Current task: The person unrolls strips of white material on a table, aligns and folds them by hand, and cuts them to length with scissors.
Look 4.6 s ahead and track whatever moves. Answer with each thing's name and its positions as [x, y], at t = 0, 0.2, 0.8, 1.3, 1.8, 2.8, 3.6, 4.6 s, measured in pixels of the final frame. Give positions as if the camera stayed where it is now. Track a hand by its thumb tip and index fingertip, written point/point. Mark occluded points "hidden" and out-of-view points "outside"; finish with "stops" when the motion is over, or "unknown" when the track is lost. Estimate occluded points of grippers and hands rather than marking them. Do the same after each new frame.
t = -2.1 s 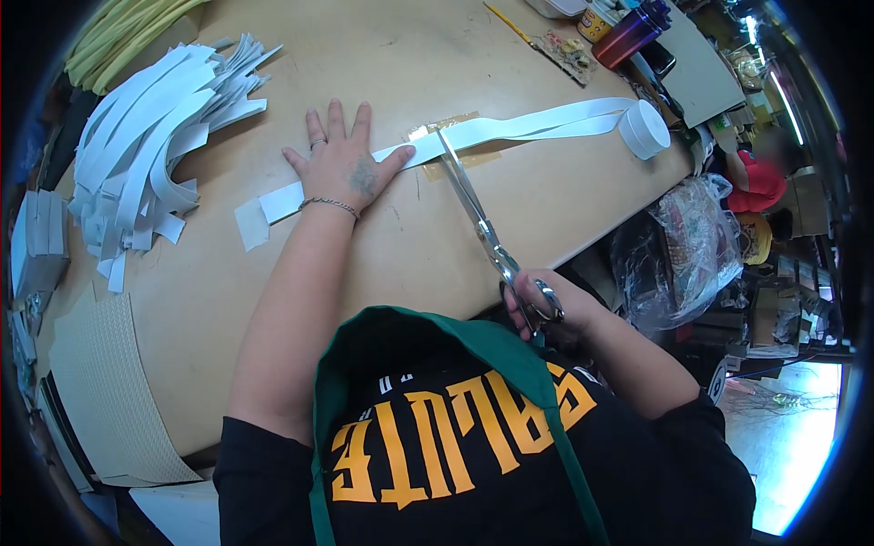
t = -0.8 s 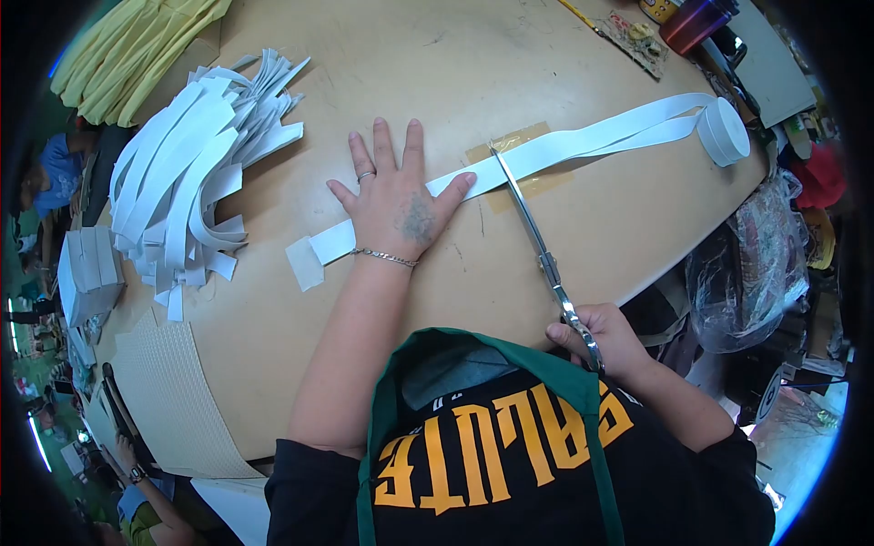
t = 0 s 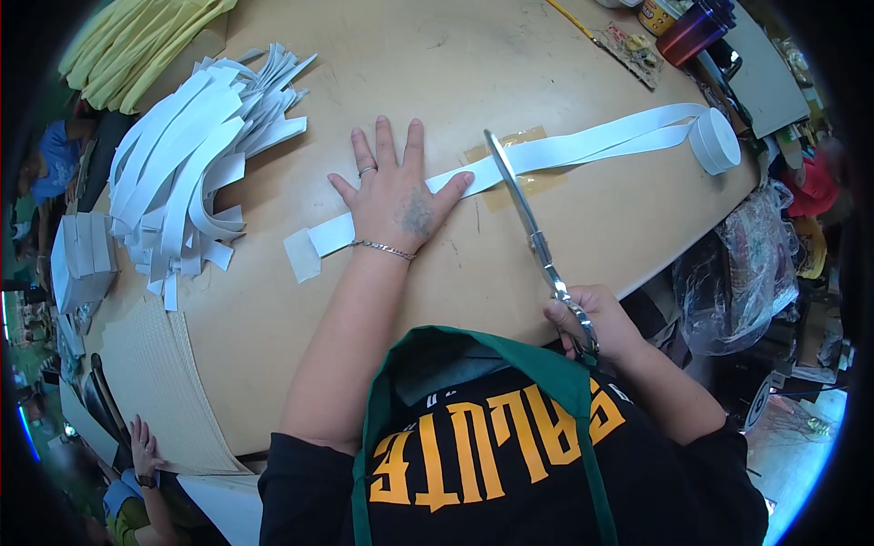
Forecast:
large steel scissors: [541, 248] [601, 183] [550, 34] [560, 42] stops
double roll of white strip: [714, 141] [714, 141] [714, 141] [714, 141] [714, 141] [714, 141] [714, 141] [739, 148]
length of white strip: [404, 203] [404, 203] [404, 203] [404, 203] [402, 205] [154, 143] hidden hidden
length of white strip: hidden hidden hidden hidden hidden hidden [613, 138] [483, 205]
right hand: [542, 300]/[558, 327] [629, 260]/[609, 279] [579, 85]/[580, 54] [518, 120]/[521, 97] [490, 187]/[481, 157] [236, 68]/[249, 40] [551, 171]/[548, 142] [720, 160]/[736, 137]

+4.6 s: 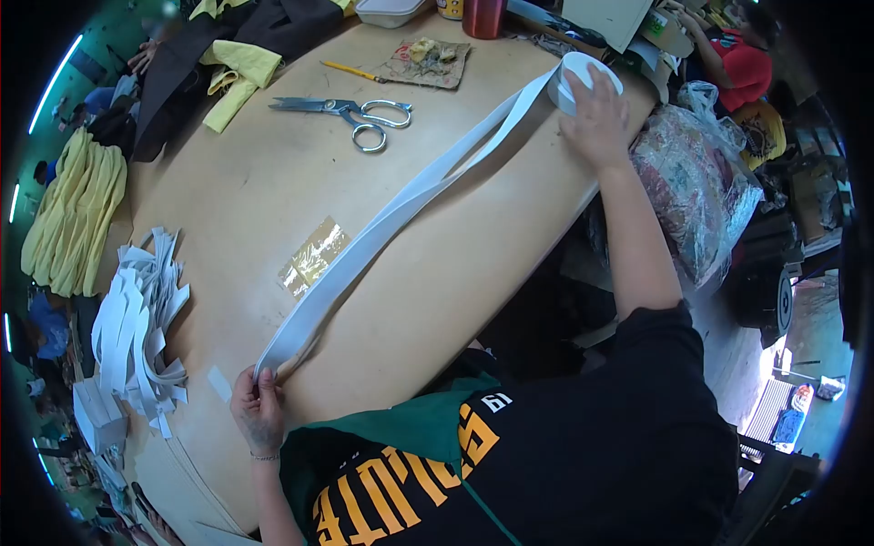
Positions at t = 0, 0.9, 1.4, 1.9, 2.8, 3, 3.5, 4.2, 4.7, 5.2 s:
length of white strip: [311, 307] [298, 313] [299, 315] [285, 326] [283, 327] [282, 329] [239, 354] [262, 329] [244, 351] [240, 355]
left hand: [265, 369]/[270, 368] [257, 367]/[264, 367] [259, 368]/[265, 366] [254, 370]/[253, 367] [245, 358]/[255, 355] [245, 359]/[256, 356] [211, 377]/[221, 380] [222, 363]/[234, 367] [214, 371]/[226, 371] [218, 376]/[215, 367]
right hand: [569, 110]/[570, 73] [545, 94]/[547, 91] [569, 354]/[582, 350] [263, 359]/[245, 341] [256, 341]/[256, 336] [254, 343]/[254, 338] [258, 346]/[256, 317] [457, 106]/[486, 91] [242, 374]/[228, 365] [237, 373]/[222, 364]

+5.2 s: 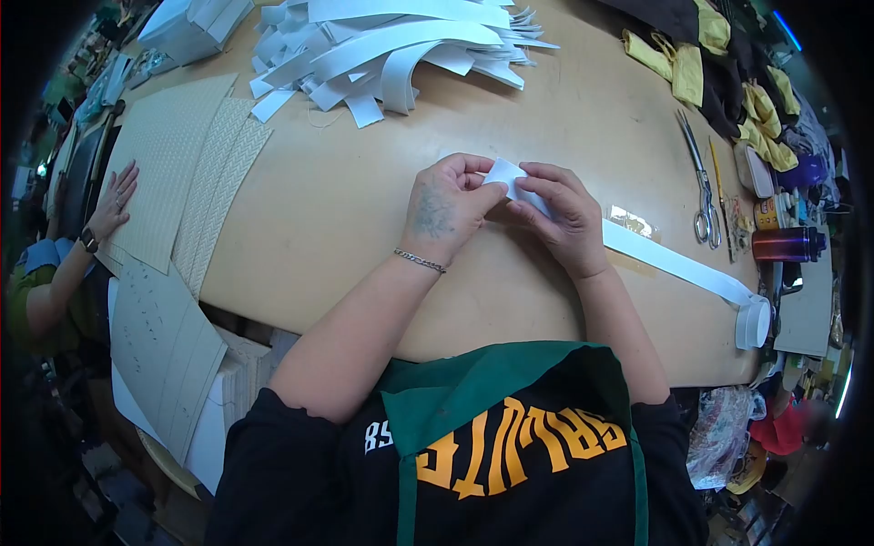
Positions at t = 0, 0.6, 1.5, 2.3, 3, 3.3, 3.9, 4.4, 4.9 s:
length of white strip: [563, 214] [561, 211] [550, 205] [546, 199] [563, 203] [544, 201] [547, 201] [551, 203] [553, 205]
left hand: [506, 186]/[494, 169] [478, 181]/[472, 167] [453, 198]/[468, 188] [453, 197]/[470, 185] [478, 201]/[494, 187] [484, 214]/[506, 197] [491, 211]/[513, 200] [601, 218]/[611, 187] unknown
right hand: [514, 208]/[520, 185] [510, 204]/[508, 189] [498, 201]/[494, 188] [496, 197]/[495, 184] [496, 203]/[498, 191] [548, 224]/[551, 208] [622, 252]/[619, 237] [621, 252]/[619, 237] [711, 223]/[721, 217]

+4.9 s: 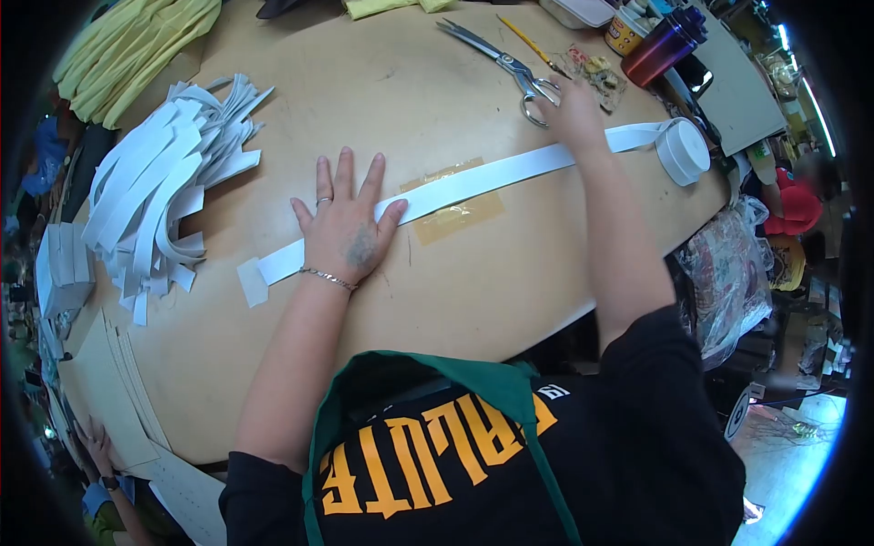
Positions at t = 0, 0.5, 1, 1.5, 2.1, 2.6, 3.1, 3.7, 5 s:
large steel scissors: [512, 66] [526, 73] [498, 341] [475, 315] [461, 290] [466, 288] [508, 278] [501, 63] [501, 63]
length of white strip: [355, 231] [355, 231] [355, 231] [355, 231] [355, 231] [355, 231] [355, 231] [346, 231] [147, 168]
right hand: [543, 98]/[552, 83] [543, 101]/[559, 107] [519, 391]/[527, 407] [493, 345]/[502, 383] [462, 330]/[493, 369] [456, 336]/[485, 368] [529, 337]/[529, 354] [488, 109]/[487, 79] [461, 196]/[451, 175]

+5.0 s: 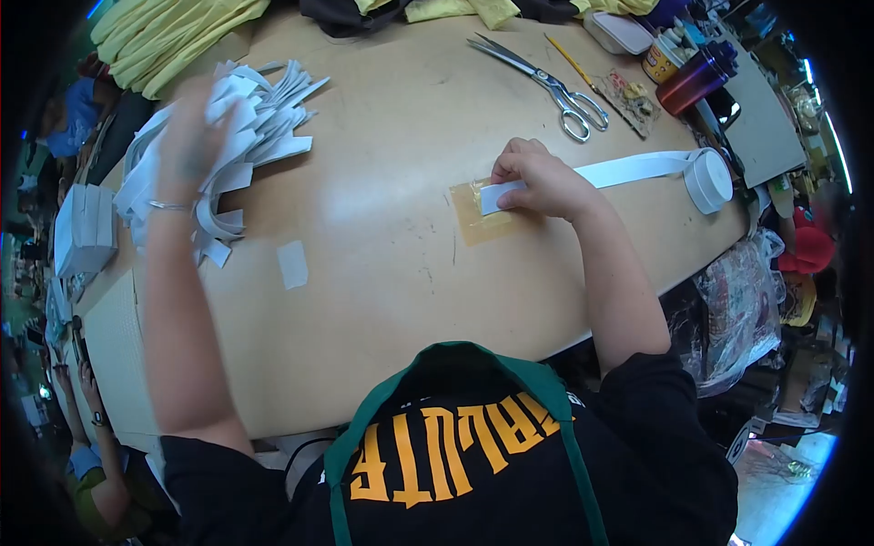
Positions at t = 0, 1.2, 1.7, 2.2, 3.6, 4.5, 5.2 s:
double roll of white strip: [709, 180] [691, 178] [717, 187] [711, 190] stops
left hand: [237, 101]/[227, 70] [299, 333]/[297, 342] [337, 285]/[332, 288] [331, 263]/[325, 249] [339, 252]/[342, 241] [345, 253]/[347, 242] [271, 273]/[253, 259]
right hand: [506, 203]/[498, 183] [675, 186]/[689, 154] [709, 206]/[717, 169] [371, 244]/[377, 239] [365, 238]/[366, 227] [340, 242]/[350, 236] [345, 242]/[347, 235]

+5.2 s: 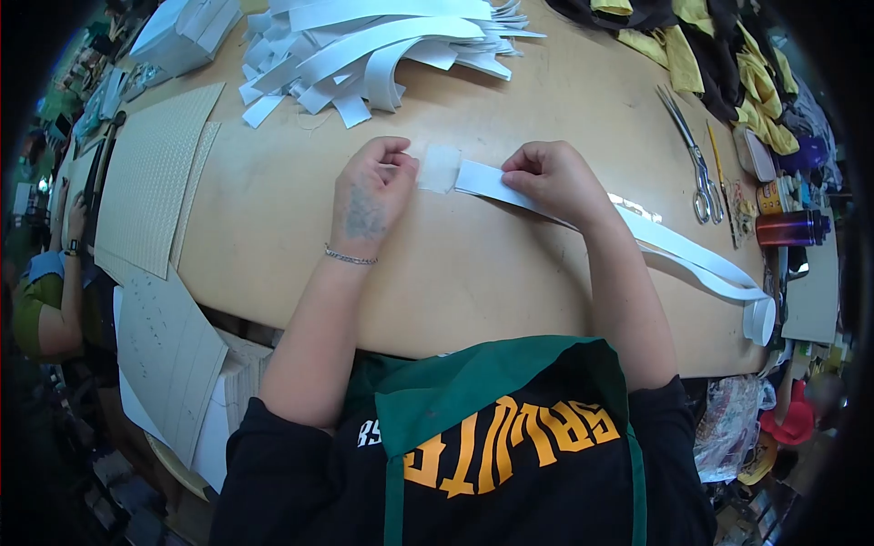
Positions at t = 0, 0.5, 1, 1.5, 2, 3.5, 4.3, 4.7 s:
left hand: [419, 163]/[399, 138] [493, 159]/[481, 132] [491, 161]/[478, 129] [477, 164]/[463, 134] [430, 163]/[423, 150] [446, 187]/[447, 179] [430, 181]/[445, 163] [438, 192]/[464, 170]
right hand: [509, 181]/[508, 176] [513, 177]/[519, 146] [503, 185]/[503, 160] [494, 191]/[493, 172] [494, 193]/[490, 179] [483, 192]/[473, 172] [482, 192]/[474, 173] [504, 196]/[503, 155]

